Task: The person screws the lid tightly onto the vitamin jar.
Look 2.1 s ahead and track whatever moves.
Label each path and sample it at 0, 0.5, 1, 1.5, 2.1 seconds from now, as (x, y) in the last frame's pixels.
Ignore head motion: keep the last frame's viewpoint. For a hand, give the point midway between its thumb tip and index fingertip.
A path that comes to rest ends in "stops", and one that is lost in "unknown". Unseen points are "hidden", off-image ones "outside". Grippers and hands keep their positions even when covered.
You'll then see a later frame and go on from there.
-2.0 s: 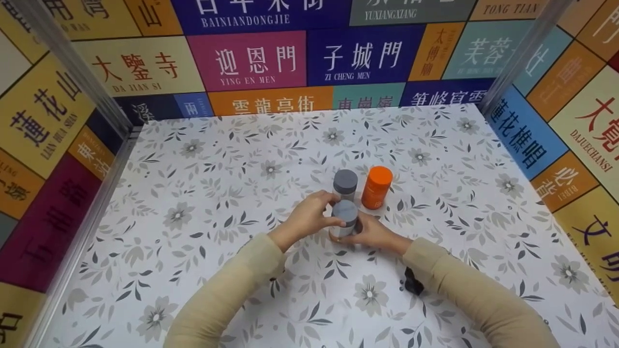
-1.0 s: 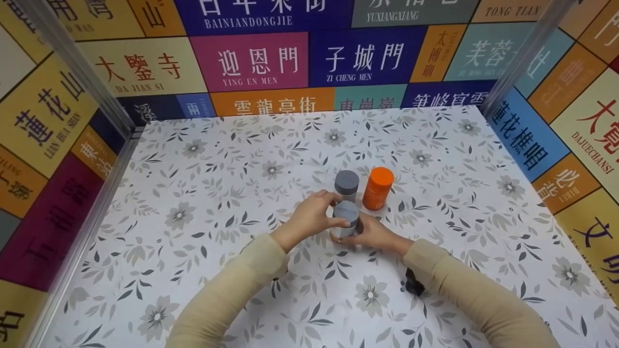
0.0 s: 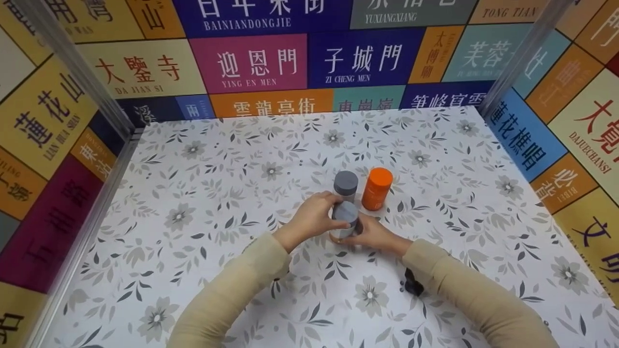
vitamin jar with white label: (342, 231) (343, 231) (343, 232) (349, 226) (359, 219)
gray jar lid: (345, 213) (346, 213) (346, 213) (352, 210) (363, 204)
left hand: (354, 209) (353, 209) (351, 209) (331, 204) (301, 202)
right hand: (346, 221) (345, 222) (345, 221) (349, 217) (362, 212)

